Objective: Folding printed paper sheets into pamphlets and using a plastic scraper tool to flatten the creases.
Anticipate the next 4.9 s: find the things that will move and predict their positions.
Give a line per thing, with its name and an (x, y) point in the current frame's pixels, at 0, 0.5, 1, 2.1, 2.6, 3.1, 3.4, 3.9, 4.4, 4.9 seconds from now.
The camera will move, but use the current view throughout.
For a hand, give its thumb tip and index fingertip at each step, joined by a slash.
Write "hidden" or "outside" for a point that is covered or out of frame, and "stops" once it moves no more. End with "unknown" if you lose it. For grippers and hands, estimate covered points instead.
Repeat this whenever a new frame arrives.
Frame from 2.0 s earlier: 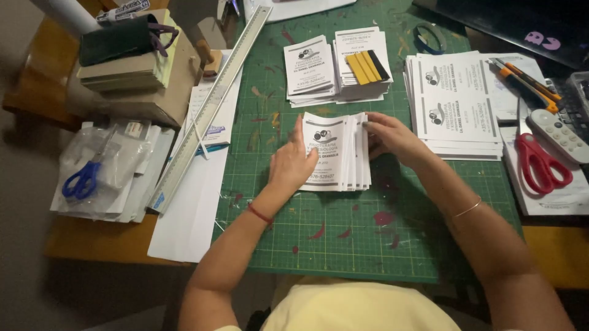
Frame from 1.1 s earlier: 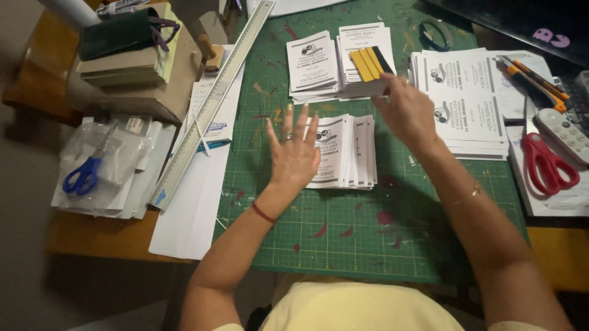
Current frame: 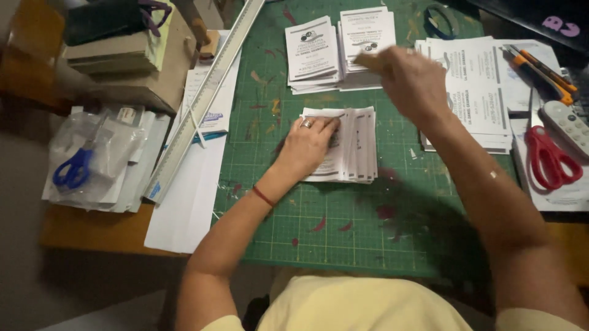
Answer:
yellow plastic scraper with black edge: (373, 62) (385, 97) (368, 119) (345, 148) (344, 172) (356, 148) (352, 150) (353, 150) (351, 127) (353, 107)
left hand: (327, 136)/(337, 119) (340, 134)/(354, 120) (336, 130)/(355, 118) (334, 134)/(351, 127) (333, 134)/(351, 126) (327, 127)/(346, 110) (326, 129)/(345, 109) (350, 206)/(360, 186) (350, 210)/(362, 182) (348, 209)/(362, 181)
right hand: (380, 61)/(382, 61) (402, 102)/(397, 94) (384, 118)/(378, 121) (357, 149)/(351, 147) (353, 170)/(352, 171) (363, 151)/(366, 150) (354, 159)/(360, 147) (355, 158)/(357, 142) (355, 136)/(360, 123) (357, 116)/(362, 105)

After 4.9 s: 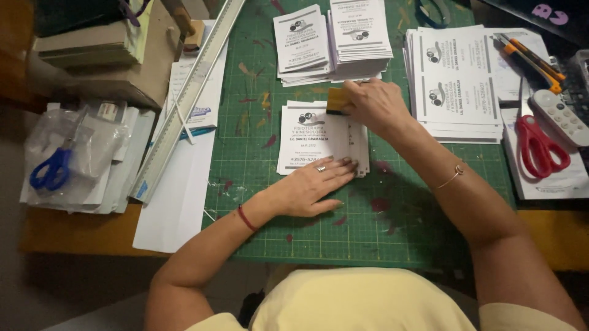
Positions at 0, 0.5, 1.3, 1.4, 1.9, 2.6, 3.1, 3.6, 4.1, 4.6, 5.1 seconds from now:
yellow plastic scraper with black edge: (344, 100) (343, 94) (387, 88) (386, 88) (381, 93) (361, 116) (356, 160) (363, 185) (388, 134) (381, 121) (376, 97)
left hand: (341, 206)/(356, 176) (340, 205)/(356, 176) (356, 180)/(368, 157) (365, 173)/(376, 150) (363, 168)/(363, 154) (347, 110)/(363, 94) (345, 114)/(365, 113) (354, 124)/(365, 114) (356, 140)/(366, 110) (356, 151)/(355, 118) (355, 149)/(354, 119)
right hand: (349, 110)/(353, 99) (348, 104)/(351, 94) (391, 95)/(401, 88) (389, 97)/(400, 86) (386, 100)/(391, 94) (375, 120)/(361, 114) (369, 158)/(354, 160) (372, 182)/(356, 183) (399, 143)/(396, 134) (382, 129)/(388, 122) (383, 103)/(383, 102)

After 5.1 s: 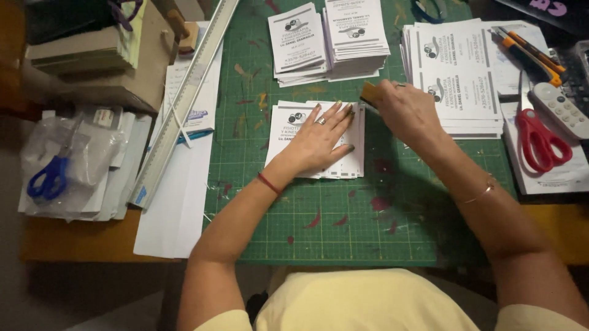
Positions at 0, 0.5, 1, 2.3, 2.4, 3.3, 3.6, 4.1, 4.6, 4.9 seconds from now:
yellow plastic scraper with black edge: (374, 95) (367, 133) (371, 180) (378, 159) (380, 162) (383, 143) (355, 139) (346, 165) (359, 167) (385, 125)
left hand: (354, 148)/(353, 118) (351, 148)/(353, 116) (355, 148)/(353, 117) (354, 145)/(364, 139) (354, 145)/(363, 138) (347, 127)/(359, 117) (340, 127)/(355, 116) (339, 128)/(354, 115) (342, 120)/(353, 105) (355, 177)/(362, 157)
right hand: (381, 100)/(381, 99) (380, 137)/(367, 132) (382, 181)/(371, 181) (390, 166)/(371, 158) (394, 167)/(374, 159) (395, 148)/(384, 142) (361, 142)/(357, 139) (351, 165)/(354, 164) (362, 170)/(362, 168) (388, 131)/(388, 128)

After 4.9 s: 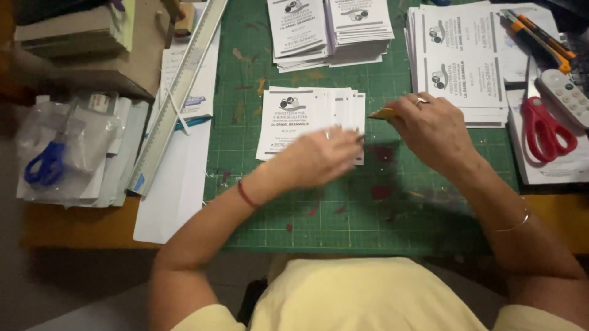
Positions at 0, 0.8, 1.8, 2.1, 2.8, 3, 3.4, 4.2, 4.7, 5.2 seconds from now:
yellow plastic scraper with black edge: (386, 113) (343, 116) (342, 101) (340, 103) (315, 127) (314, 111) (323, 82) (309, 125) (312, 158) (326, 124)
left hand: (355, 166)/(362, 146) (348, 200)/(358, 166) (333, 172)/(330, 153) (326, 166)/(324, 149) (326, 179)/(315, 169) (326, 177)/(321, 158) (327, 168)/(324, 153) (323, 108)/(336, 82) (331, 107)/(334, 83) (329, 108)/(337, 99)
right hand: (389, 119)/(388, 116) (349, 121)/(342, 113) (349, 106)/(341, 96) (350, 110)/(339, 100) (325, 130)/(315, 123) (325, 117)/(314, 109) (328, 86)/(322, 81) (314, 126)/(306, 114) (305, 159)/(323, 154) (321, 126)/(328, 117)

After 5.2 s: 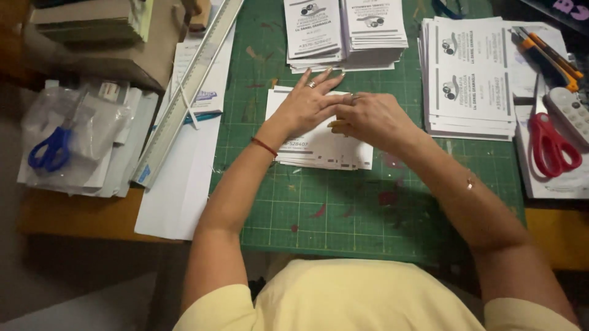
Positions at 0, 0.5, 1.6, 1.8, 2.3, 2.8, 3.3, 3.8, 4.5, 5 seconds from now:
yellow plastic scraper with black edge: (340, 125) (339, 154) (359, 133) (351, 142) (353, 93) (316, 137) (314, 101) (400, 88) (392, 110) (404, 99)
left hand: (343, 109)/(350, 102) (343, 105)/(354, 95) (366, 201)/(380, 168) (363, 203)/(378, 167) (362, 204)/(377, 166) (352, 200)/(364, 166) (353, 198)/(369, 161) (351, 165)/(360, 130) (295, 130)/(278, 90) (278, 154)/(272, 100)
right hand: (334, 127)/(342, 118) (334, 149)/(354, 148) (365, 135)/(368, 134) (361, 145)/(360, 144) (360, 95)/(362, 95) (325, 141)/(325, 139) (326, 100)/(323, 100) (391, 80)/(402, 58) (382, 109)/(391, 80) (397, 91)/(408, 67)

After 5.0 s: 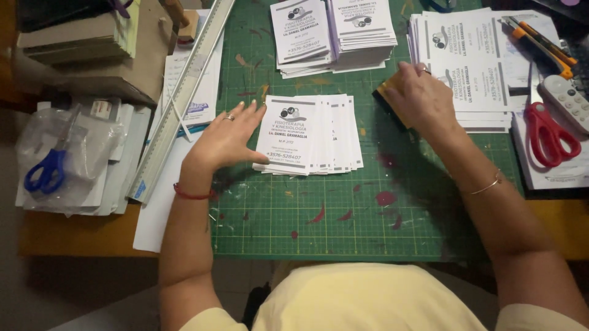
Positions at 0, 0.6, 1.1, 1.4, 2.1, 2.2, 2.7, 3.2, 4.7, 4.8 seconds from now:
stack of folded printed pamphlets: (309, 134) (308, 135) (307, 136) (308, 135) (309, 134) (308, 132) (295, 131) (298, 100) (310, 104) (308, 103)
yellow plastic scraper with black edge: (397, 99) (383, 97) (395, 80) (386, 98) (365, 113) (360, 117) hidden hidden (369, 91) (369, 91)
left hand: (272, 163)/(264, 108) (281, 162)/(265, 120) (268, 135)/(255, 126) (276, 136)/(257, 139) (277, 136)/(258, 137) (277, 137)/(258, 137) (280, 137)/(259, 135) (291, 109)/(290, 93) (301, 113)/(294, 93) (297, 111)/(295, 94)
right hand: (389, 92)/(399, 67) (377, 105)/(386, 79) (402, 86)/(406, 84) (395, 86)/(392, 73) (364, 104)/(359, 92) (355, 104)/(351, 91) (304, 129)/(312, 102) (319, 110)/(318, 82) (318, 114)/(312, 92) (318, 115)/(309, 97)

